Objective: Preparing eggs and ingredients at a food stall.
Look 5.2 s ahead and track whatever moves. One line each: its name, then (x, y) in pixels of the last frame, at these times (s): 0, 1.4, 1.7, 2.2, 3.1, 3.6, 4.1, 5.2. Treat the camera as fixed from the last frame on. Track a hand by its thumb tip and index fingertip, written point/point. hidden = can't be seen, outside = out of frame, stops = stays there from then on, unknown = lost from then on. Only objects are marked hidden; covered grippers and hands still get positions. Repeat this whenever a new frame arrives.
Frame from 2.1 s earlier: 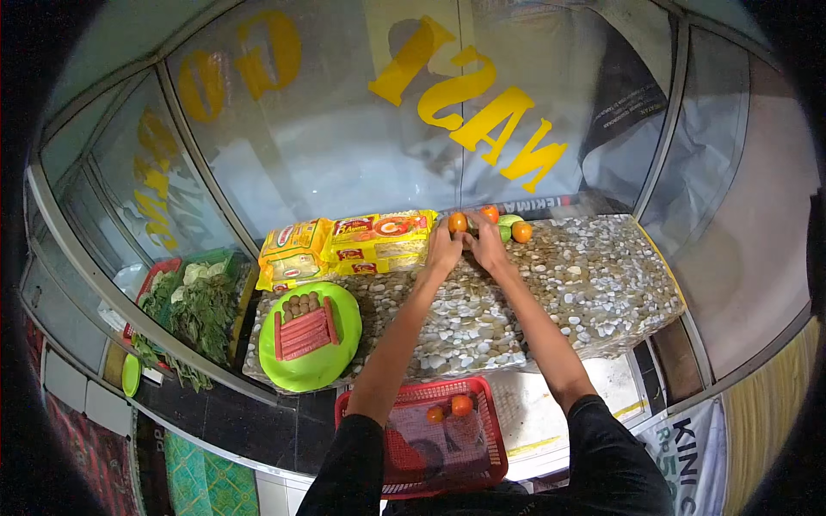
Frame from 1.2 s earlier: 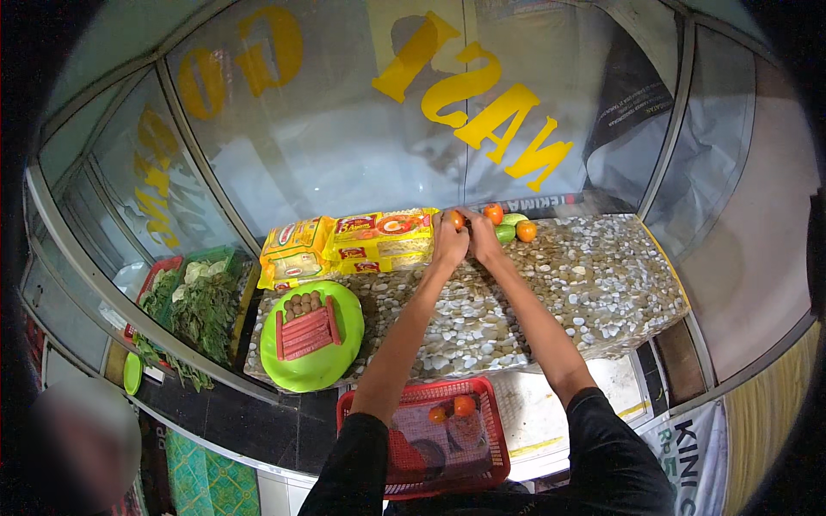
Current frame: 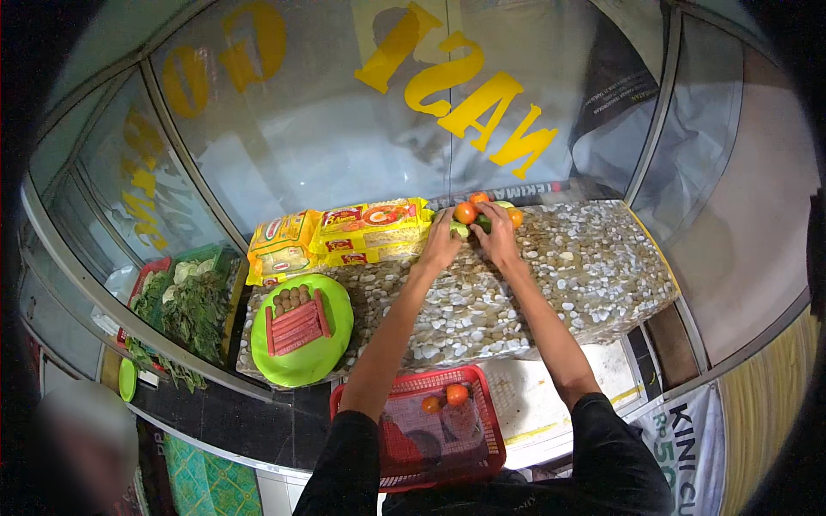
small orange-red tomato: (430, 405) (433, 409) (438, 400) (474, 278) (475, 233) stops
left hand: (455, 232)/(450, 206) (433, 425)/(435, 399) (444, 412)/(442, 383) (473, 289)/(469, 264) (471, 255)/(461, 235) (464, 274)/(457, 257) (434, 394)/(435, 385) (464, 382)/(465, 364)
right hand: (475, 227)/(478, 204) (433, 418)/(439, 398) (441, 410)/(450, 385) (476, 287)/(482, 268) (472, 240)/(480, 230) (482, 266)/(495, 251) (458, 397)/(457, 384) (462, 395)/(477, 358)

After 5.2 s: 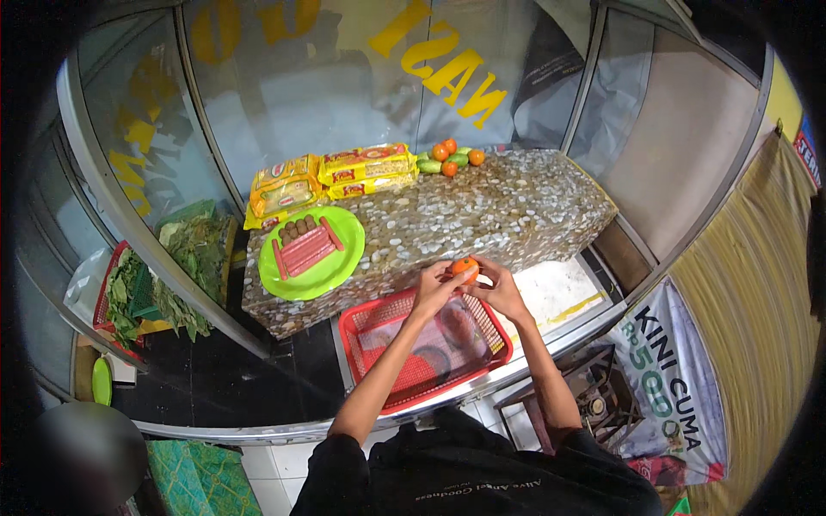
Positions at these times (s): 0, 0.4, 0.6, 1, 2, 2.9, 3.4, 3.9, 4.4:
large red-orange tomato: (465, 270) (484, 199) (483, 176) (473, 169) stops
red plastic basket lined with paper: (425, 346) (425, 346) (425, 346) (425, 346) (425, 346) (425, 346) (425, 346) (429, 347) (520, 395)
left hand: (469, 272)/(464, 264) (484, 200)/(472, 192) (480, 182)/(469, 179) (458, 186)/(450, 167) (455, 190)/(450, 168) (458, 198)/(451, 177) (428, 269)/(422, 248) (364, 359)/(357, 361) (446, 363)/(442, 367)
right hand: (467, 288)/(473, 256) (485, 210)/(491, 193) (481, 183)/(487, 173) (467, 176)/(477, 166) (464, 178)/(476, 164) (471, 182)/(478, 164) (473, 259)/(480, 240) (497, 338)/(509, 327) (579, 429)/(587, 424)

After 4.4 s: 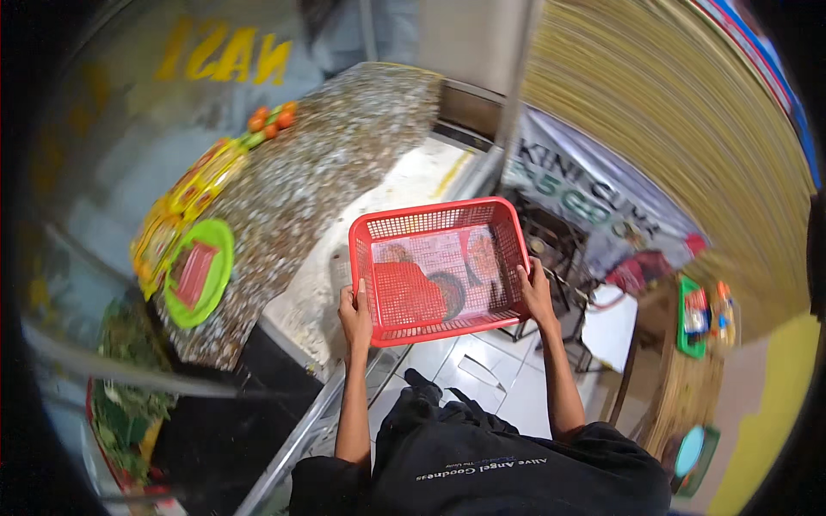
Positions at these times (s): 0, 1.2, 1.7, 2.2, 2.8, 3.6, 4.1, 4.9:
red plastic basket lined with paper: (441, 271) (602, 485) (626, 475) (663, 478) (708, 460) (692, 457) (699, 457) (699, 457)
round turquoise lid: (690, 451) (690, 451) (690, 451) (690, 451) (690, 451) (690, 451) (684, 447) (696, 424)
clear plastic tub of eggs: hidden (679, 452) (679, 452) hidden hidden hidden (659, 446) (666, 422)
left hand: (359, 287)/(361, 294) (614, 427)/(605, 421) (642, 420)/(637, 413) (680, 429)/(677, 423) (720, 417)/(719, 415) (699, 422)/(702, 416) (678, 425)/(666, 424) (680, 407)/(670, 401)
right hand: (519, 267)/(524, 259) outside outside outside (686, 502)/(686, 500) (666, 493)/(664, 500) (666, 464)/(658, 465) (686, 433)/(675, 428)

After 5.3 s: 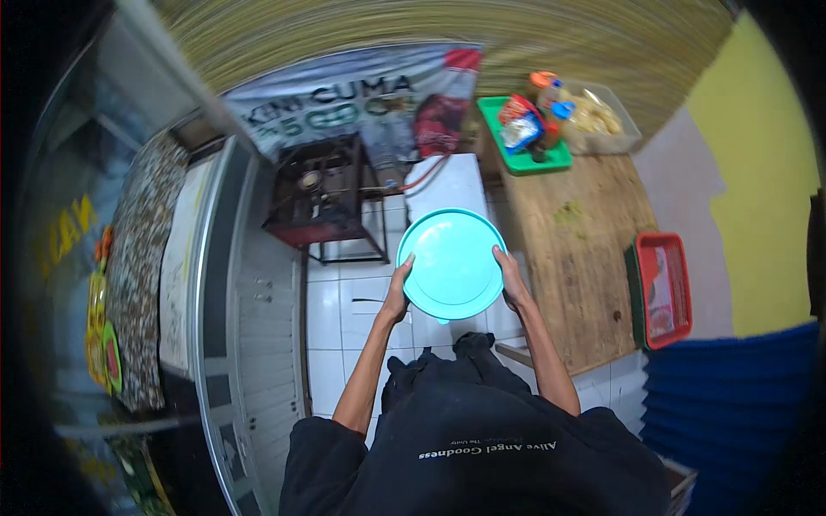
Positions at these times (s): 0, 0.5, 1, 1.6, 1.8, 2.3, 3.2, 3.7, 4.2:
round turquoise lid: (452, 264) (285, 327) (218, 332) (187, 334) (183, 329) (173, 331) (165, 332) stops
clear plastic tub of eggs: (452, 271) (295, 329) (225, 333) (191, 336) (188, 331) (177, 333) hidden hidden hidden
left hand: (408, 260)/(416, 253) (260, 343)/(274, 328) (208, 360)/(219, 352) (181, 363)/(189, 359) (174, 358)/(181, 355) (168, 352)/(174, 351) (163, 356)/(164, 354) (163, 355)/(163, 353) (156, 354)/(156, 353)
right hand: (495, 247)/(483, 247) (313, 295)/(318, 295) (221, 299)/(232, 302) (185, 301)/(195, 306) (185, 300)/(195, 306) (171, 301)/(183, 303) (189, 347)/(173, 337) (169, 312)/(170, 298) (165, 304)/(164, 295)

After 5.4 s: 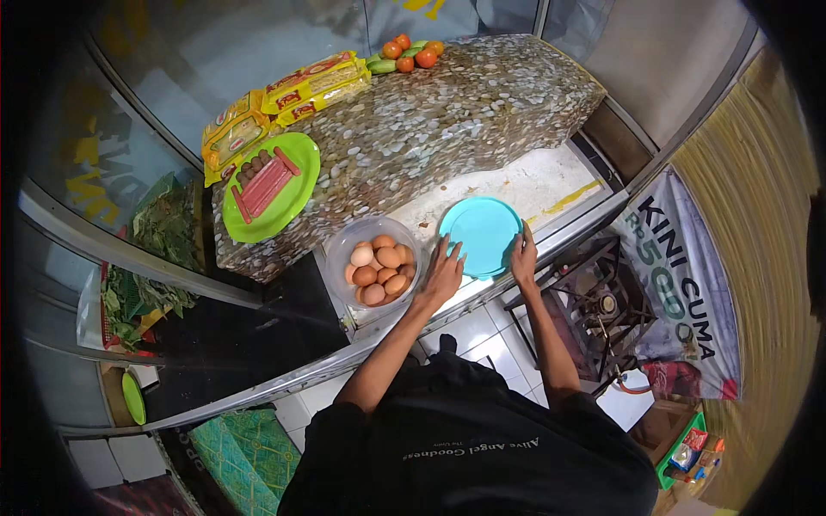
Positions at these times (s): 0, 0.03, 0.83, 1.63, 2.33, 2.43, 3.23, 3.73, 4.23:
left hand: (462, 257)/(460, 241) (462, 259)/(459, 243) (431, 275)/(423, 252) (241, 414)/(225, 402) (191, 450)/(183, 445) (185, 452)/(177, 448) (144, 428)/(140, 426) (147, 410)/(144, 414) (148, 410)/(145, 413)
right hand: (520, 234)/(523, 219) (519, 233)/(523, 218) (462, 252)/(469, 229) (254, 388)/(245, 365) (184, 419)/(175, 404) (176, 420)/(167, 406) (138, 401)/(133, 388) (147, 383)/(144, 368) (148, 384)/(144, 370)

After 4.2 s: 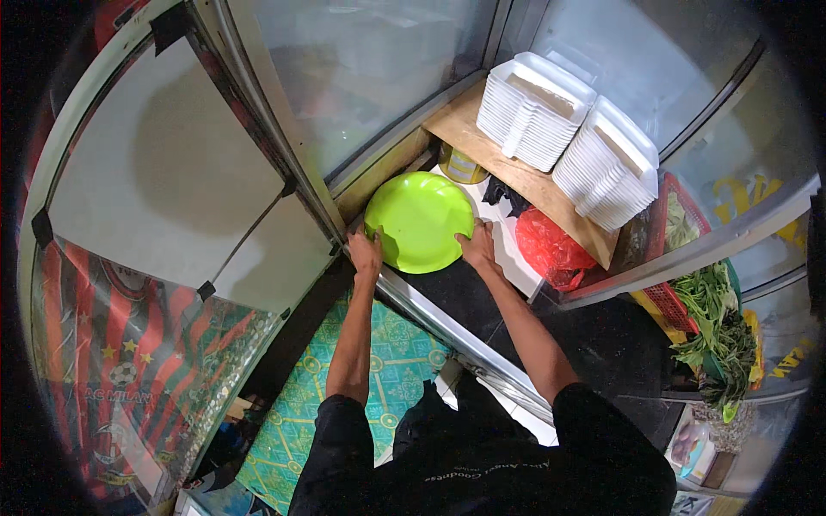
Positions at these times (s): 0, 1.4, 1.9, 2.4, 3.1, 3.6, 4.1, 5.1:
empty lime green plate: (419, 222) (614, 430) (649, 485) (679, 475) (712, 450) (735, 407) (736, 393) (741, 407)
left hand: (382, 232)/(362, 222) (594, 395)/(589, 389) (661, 453)/(652, 454) (690, 444)/(681, 445) (720, 432)/(713, 429) (737, 399)/(734, 389) (734, 389)/(732, 380) (731, 417)/(734, 408)
right hand: (455, 236)/(472, 220) (634, 451)/(640, 443) (648, 506)/(650, 502) (674, 498)/(675, 496) (713, 463)/(714, 458) (739, 415)/(740, 411) (738, 402)/(740, 398) (736, 424)/(742, 418)

